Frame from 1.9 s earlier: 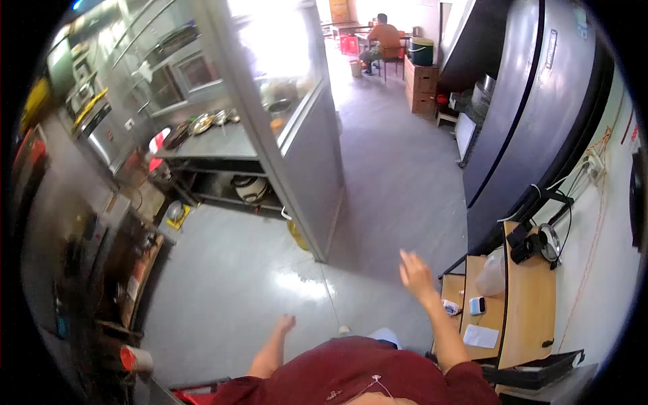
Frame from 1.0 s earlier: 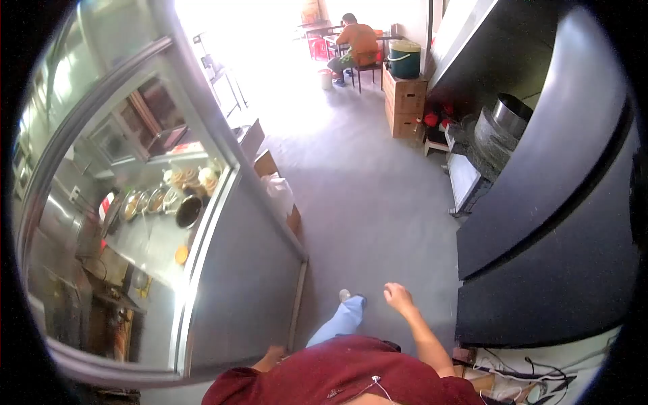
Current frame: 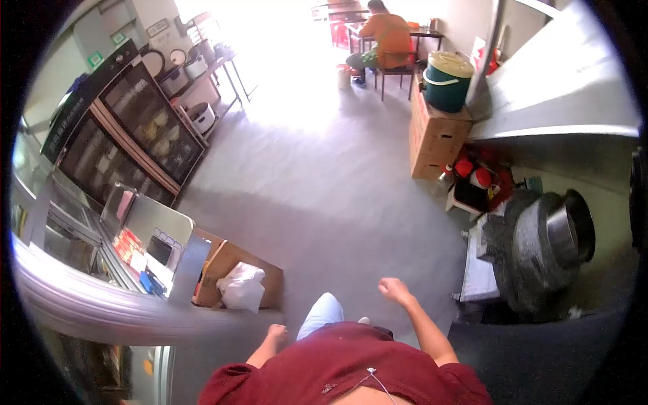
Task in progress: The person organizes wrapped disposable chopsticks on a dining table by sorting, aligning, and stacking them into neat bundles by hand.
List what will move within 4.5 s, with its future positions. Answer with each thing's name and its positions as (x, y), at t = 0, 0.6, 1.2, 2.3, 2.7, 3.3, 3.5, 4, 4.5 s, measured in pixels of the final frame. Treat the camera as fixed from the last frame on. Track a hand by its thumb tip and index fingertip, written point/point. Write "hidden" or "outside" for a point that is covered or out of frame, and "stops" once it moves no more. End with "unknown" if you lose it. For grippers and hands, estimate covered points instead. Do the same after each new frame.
left hand: (287, 326)/(288, 329) (304, 172)/(304, 176) (303, 157)/(305, 161) (294, 81)/(293, 84) (284, 84)/(285, 86) (286, 48)/(286, 50) (292, 49)/(292, 50) (290, 51)/(289, 52) (305, 30)/(305, 31)
right hand: (380, 287)/(380, 285) (408, 224)/(406, 225) (399, 151)/(398, 153) (346, 82)/(345, 84) (327, 56)/(327, 58) (319, 55)/(319, 56) (324, 54)/(323, 56) (326, 40)/(326, 42) (325, 34)/(325, 36)

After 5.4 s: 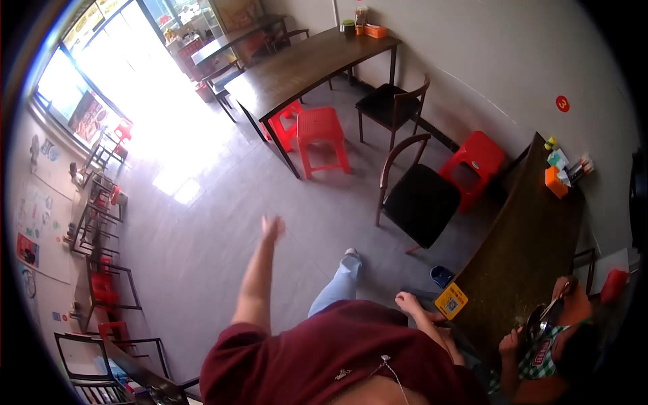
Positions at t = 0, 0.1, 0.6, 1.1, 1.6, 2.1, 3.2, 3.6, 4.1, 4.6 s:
bundle of wrapped chopsticks: (581, 167) (581, 167) (581, 167) (581, 167) (581, 167) (581, 167) (583, 165) (585, 155) (586, 197) (518, 275)
left hand: (270, 212)/(274, 213) (256, 143)/(242, 137) (379, 82)/(378, 87) (493, 211)/(492, 210) (518, 242)/(517, 242) (536, 277)/(540, 281) (585, 171)/(579, 152) (590, 157)/(587, 153) (589, 187)/(589, 189) (526, 263)/(533, 269)
right hand: (395, 300)/(396, 298) (397, 284)/(399, 282) (456, 269)/(469, 263) (452, 292)/(458, 293) (482, 292)/(482, 293) (523, 289)/(527, 291) (524, 270)/(530, 275) (531, 267)/(536, 271) (556, 239)/(564, 250) (515, 260)/(528, 276)

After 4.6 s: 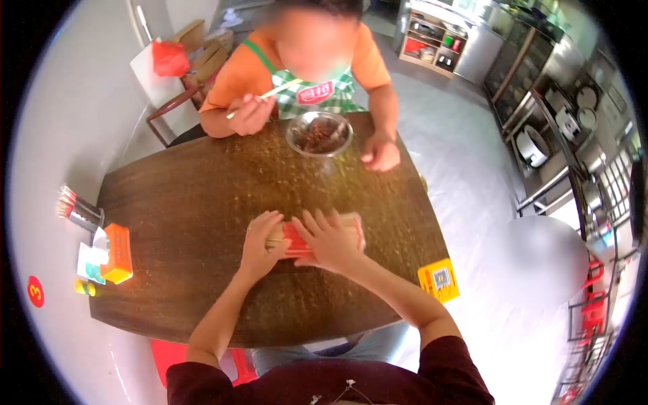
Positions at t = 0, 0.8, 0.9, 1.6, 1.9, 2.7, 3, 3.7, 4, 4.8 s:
bundle of wrapped chopsticks: (312, 236) (301, 251) (301, 249) (307, 254) (305, 255) (307, 244) (317, 244) stops
single wrapped chopstick pair: hidden hidden hidden (336, 241) (471, 244) (334, 286) (334, 286) (334, 286) (334, 286) hidden
left hand: (284, 239)/(279, 217) (264, 253)/(265, 247) (259, 250)/(262, 245) (284, 269)/(283, 264) (300, 293)/(296, 286) (295, 293)/(296, 280) (301, 297)/(303, 279) (303, 297)/(305, 282) (302, 297)/(306, 288) (297, 287)/(297, 275)
right hand: (297, 262)/(298, 217) (296, 269)/(296, 264) (292, 268)/(291, 265) (321, 244)/(330, 244) (479, 231)/(461, 228) (317, 267)/(317, 260) (426, 221)/(438, 203) (568, 358)/(567, 366) (537, 249)/(543, 245) (308, 276)/(309, 271)

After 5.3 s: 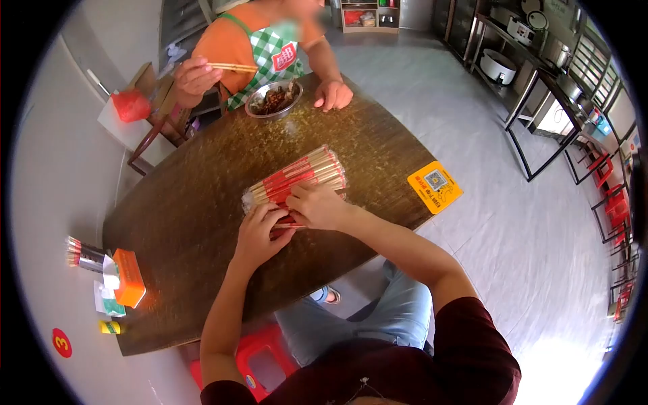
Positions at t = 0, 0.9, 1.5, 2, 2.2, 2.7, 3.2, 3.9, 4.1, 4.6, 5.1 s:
left hand: (291, 228)/(285, 213) (289, 230)/(284, 224) (292, 235)/(287, 231) (293, 239)/(286, 235) (294, 237)/(288, 229) (291, 232)/(287, 224) (295, 237)/(293, 233) (295, 237)/(293, 231) (295, 236)/(292, 230) (285, 229)/(283, 221) (285, 225)/(279, 218)

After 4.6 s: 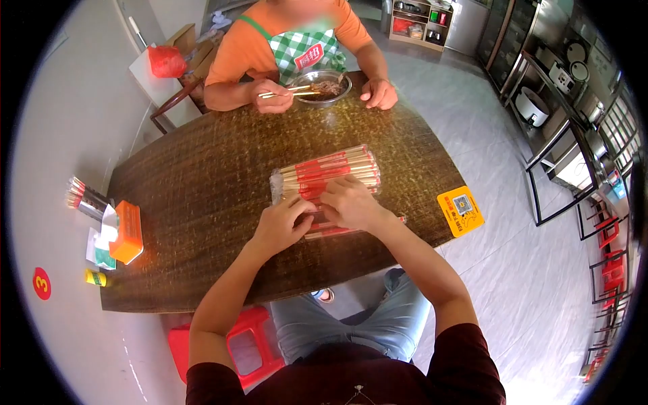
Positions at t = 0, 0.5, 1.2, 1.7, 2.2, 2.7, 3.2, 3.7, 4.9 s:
bundle of wrapped chopsticks: (326, 178) (326, 179) (326, 186) (325, 190) (326, 192) (325, 191) (324, 193) (321, 197) (327, 208)
left hand: (311, 219)/(311, 210) (312, 215)/(307, 207) (305, 210)/(301, 189) (304, 210)/(298, 203) (314, 217)/(298, 180) (328, 234)/(303, 183) (326, 230)/(303, 181) (317, 218)/(293, 179) (313, 222)/(301, 197)
right hand: (328, 207)/(330, 203) (328, 200)/(332, 196) (325, 198)/(328, 192) (325, 199)/(324, 167) (321, 211)/(327, 172) (322, 207)/(327, 178) (315, 172)/(322, 145) (319, 230)/(316, 179) (322, 218)/(318, 200)

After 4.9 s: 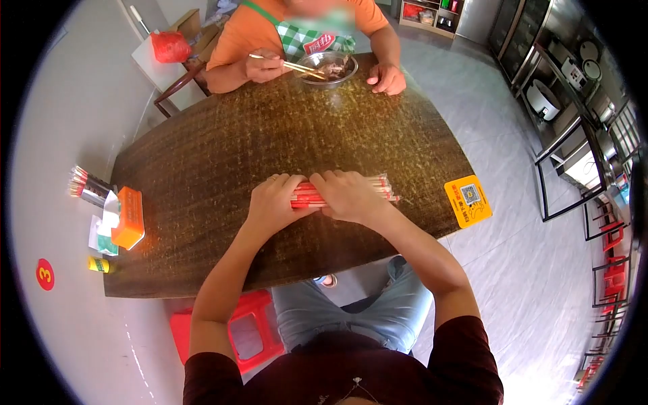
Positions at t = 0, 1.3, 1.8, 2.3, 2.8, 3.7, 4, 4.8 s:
bundle of wrapped chopsticks: (329, 192) (327, 191) (325, 191) (325, 187) (335, 153) (260, 182) (289, 161) (291, 180)
left hand: (314, 207)/(302, 180) (315, 205)/(302, 181) (300, 206)/(300, 179) (299, 199)/(296, 179) (274, 167)/(238, 139) (236, 180)/(199, 146) (286, 125)/(286, 99) (271, 173)/(271, 162)
right hand: (323, 203)/(320, 184) (325, 205)/(319, 183) (324, 205)/(319, 184) (322, 191)/(317, 181) (346, 154)/(344, 142) (269, 203)/(267, 176) (278, 192)/(279, 162) (293, 202)/(301, 165)

